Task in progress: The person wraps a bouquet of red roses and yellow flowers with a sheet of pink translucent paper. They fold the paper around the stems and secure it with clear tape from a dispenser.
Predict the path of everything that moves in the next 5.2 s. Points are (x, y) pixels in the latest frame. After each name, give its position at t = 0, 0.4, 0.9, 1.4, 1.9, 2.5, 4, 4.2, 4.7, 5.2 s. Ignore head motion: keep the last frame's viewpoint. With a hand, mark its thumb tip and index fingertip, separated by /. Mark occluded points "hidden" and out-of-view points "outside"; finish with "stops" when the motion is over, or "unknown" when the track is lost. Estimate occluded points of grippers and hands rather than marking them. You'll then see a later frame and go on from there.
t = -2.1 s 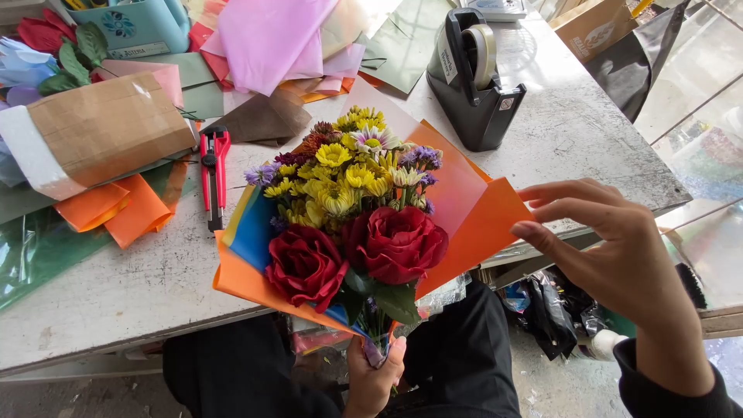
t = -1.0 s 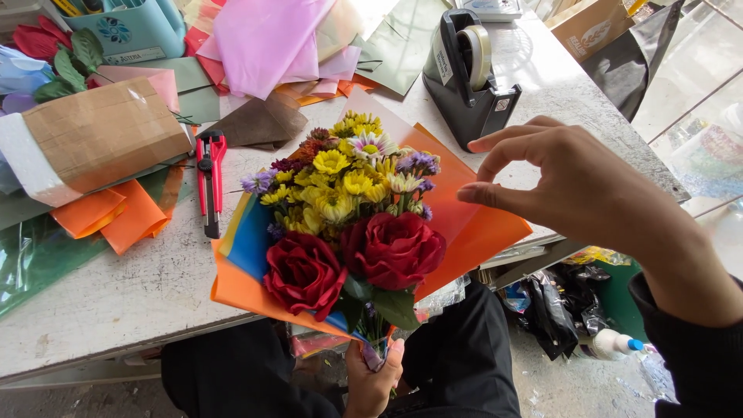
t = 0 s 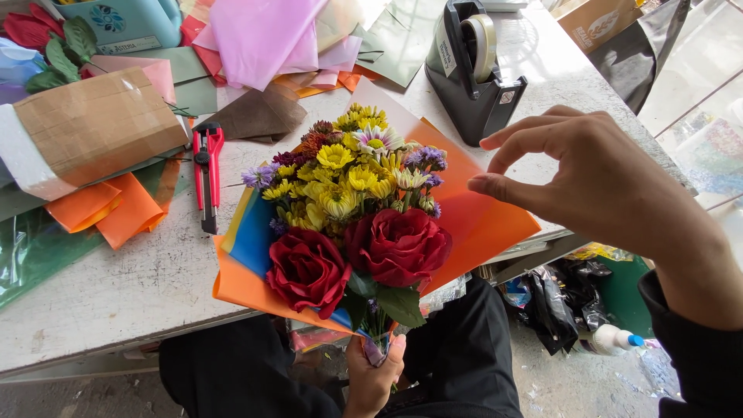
bouquet of red roses and yellow flowers in orange wrap: (360, 239) (363, 239) (363, 238) (365, 265) (366, 280) (371, 293) (377, 247) (377, 248) (379, 251) (371, 255)
left hand: (402, 338)/(391, 344) (402, 337)/(393, 346) (401, 336)/(393, 336) (404, 338)/(394, 338) (408, 337)/(400, 364) (409, 336)/(392, 367) (410, 337)/(404, 325) (410, 337)/(402, 335) (409, 337)/(400, 325) (410, 337)/(398, 334)
right hand: (479, 194)/(494, 183) (481, 170)/(499, 172) (446, 129)/(449, 110) (267, 261)/(209, 262) (227, 246)/(227, 263) (229, 258)/(226, 285) (263, 262)/(256, 241) (265, 251)/(260, 243) (248, 248)/(254, 260) (246, 282)/(236, 254)

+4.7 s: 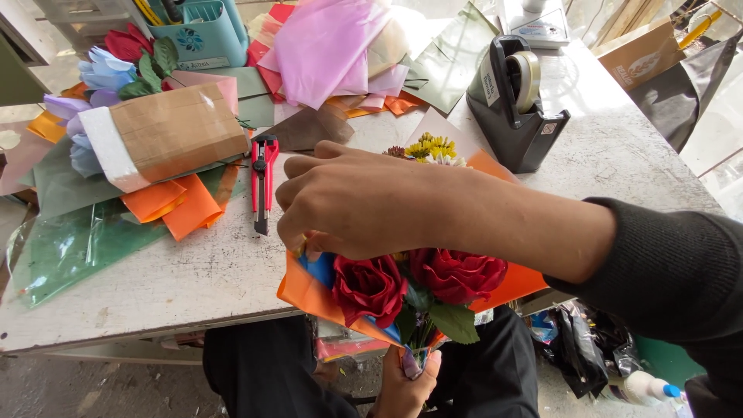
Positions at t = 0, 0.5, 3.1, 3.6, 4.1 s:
bouquet of red roses and yellow flowers in orange wrap: (410, 267) (401, 270) (390, 217) (393, 208) (397, 194)
left hand: (436, 355)/(427, 343) (437, 356)/(425, 352) (447, 317)/(429, 309) unknown
right hand: (310, 248)/(315, 258) (303, 279)/(298, 252) (651, 329)/(646, 332) (621, 313)/(608, 311) (502, 253)/(503, 239)

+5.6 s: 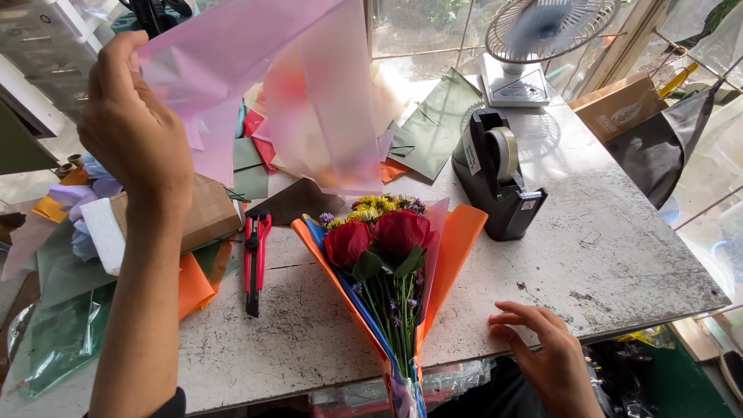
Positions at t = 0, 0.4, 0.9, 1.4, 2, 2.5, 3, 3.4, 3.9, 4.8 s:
pink translucent paper sheet: (226, 64) (212, 82) (183, 54) (172, 73) (144, 79) (159, 125) (167, 129) (188, 119) (232, 178) (326, 276)
pink translucent paper sheet: (327, 110) (322, 112) (309, 109) (284, 121) (263, 129) (317, 125) (319, 140) (299, 160) stops
left hand: (124, 71)/(138, 39) (88, 103)/(106, 75) (62, 74)/(77, 41) (77, 60)/(98, 39) (72, 38)/(103, 63) (28, 266)/(18, 257) outside outside outside/(11, 205) (215, 381)/(217, 368)
right hand: (499, 333)/(495, 309) (489, 325)/(495, 307) (502, 315)/(517, 292) (527, 293)/(532, 282) (355, 89)/(399, 61) (374, 48)/(384, 53) (383, 36)/(392, 45) (388, 61)/(416, 37) (414, 157)/(414, 147) (449, 342)/(430, 316)

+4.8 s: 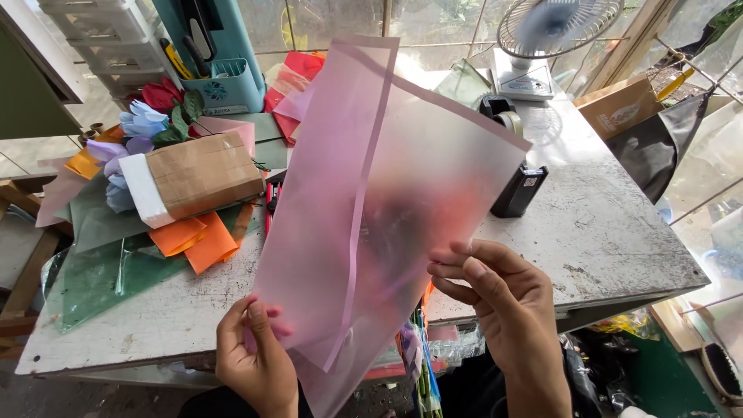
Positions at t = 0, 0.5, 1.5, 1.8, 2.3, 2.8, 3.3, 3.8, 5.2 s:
pink translucent paper sheet: (366, 209) (371, 212) (371, 266) (367, 301) (368, 302) (374, 298) (382, 302) (387, 302) (281, 223)
left hand: (253, 307)/(254, 298) (253, 306)/(253, 301) (305, 302)/(320, 275) (373, 274)/(438, 255) (379, 260)/(439, 265) (384, 248)/(387, 248) (343, 237)/(380, 249) (352, 223)/(385, 240) (165, 178)/(205, 154)
right hand: (471, 267)/(453, 250) (473, 268)/(464, 266) (414, 304)/(406, 296) (400, 313)/(402, 305) (406, 303)/(404, 303) (408, 287)/(409, 280) (408, 275)/(414, 268) (420, 283)/(422, 278) (493, 268)/(489, 260)

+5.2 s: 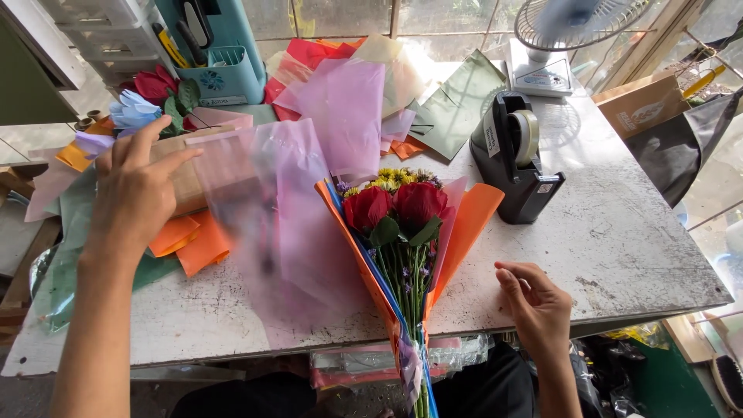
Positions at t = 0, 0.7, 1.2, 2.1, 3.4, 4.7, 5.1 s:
pink translucent paper sheet: (279, 221) (277, 218) (277, 218) (277, 218) (277, 218) (277, 218) (256, 230)
left hand: (152, 175)/(195, 150) (205, 283)/(215, 267) (197, 288)/(214, 271) (202, 287)/(225, 272) (204, 284)/(227, 270) (269, 249)/(213, 237) (232, 248)/(221, 230)
right hand: (502, 277)/(497, 267) (495, 279)/(497, 270) (494, 280)/(509, 256) (489, 283)/(513, 256) (645, 296)/(696, 298) (539, 279)/(543, 268) (541, 278)/(541, 268)

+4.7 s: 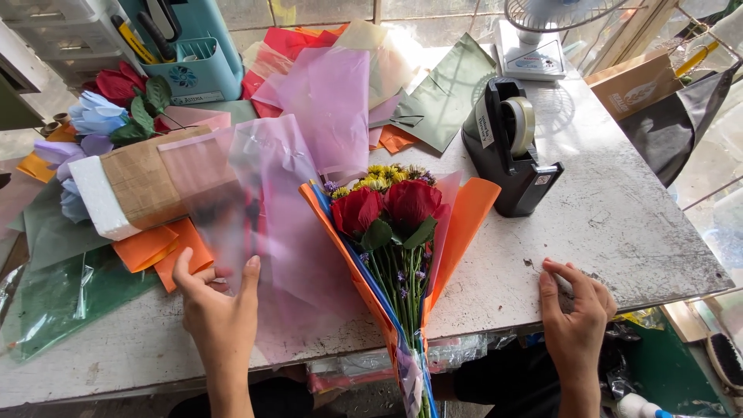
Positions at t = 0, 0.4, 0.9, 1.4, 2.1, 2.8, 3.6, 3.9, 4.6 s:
bouquet of red roses and yellow flowers in orange wrap: (395, 251) (395, 251) (395, 251) (395, 251) (395, 251) (395, 251) (397, 252) (398, 250) (484, 226)
pink translucent paper sheet: (265, 226) (239, 241) (204, 179) (268, 211) (255, 202) (178, 276) (202, 297) (228, 298) (325, 289)
left hand: (254, 262)/(192, 253) (212, 265)/(199, 246) (243, 290)/(252, 229) (225, 256)/(221, 228) (202, 229)/(210, 226) (147, 305)/(169, 307) (191, 324)/(177, 315) (214, 326)/(205, 321) (331, 322)/(277, 299)
right hand: (541, 278)/(544, 267) (543, 277)/(542, 267) (544, 277)/(542, 268) (544, 275)/(541, 268) (543, 276)/(538, 268) (466, 373)/(443, 354) (397, 396)/(389, 391) (393, 378)/(419, 403) outside/(435, 410)

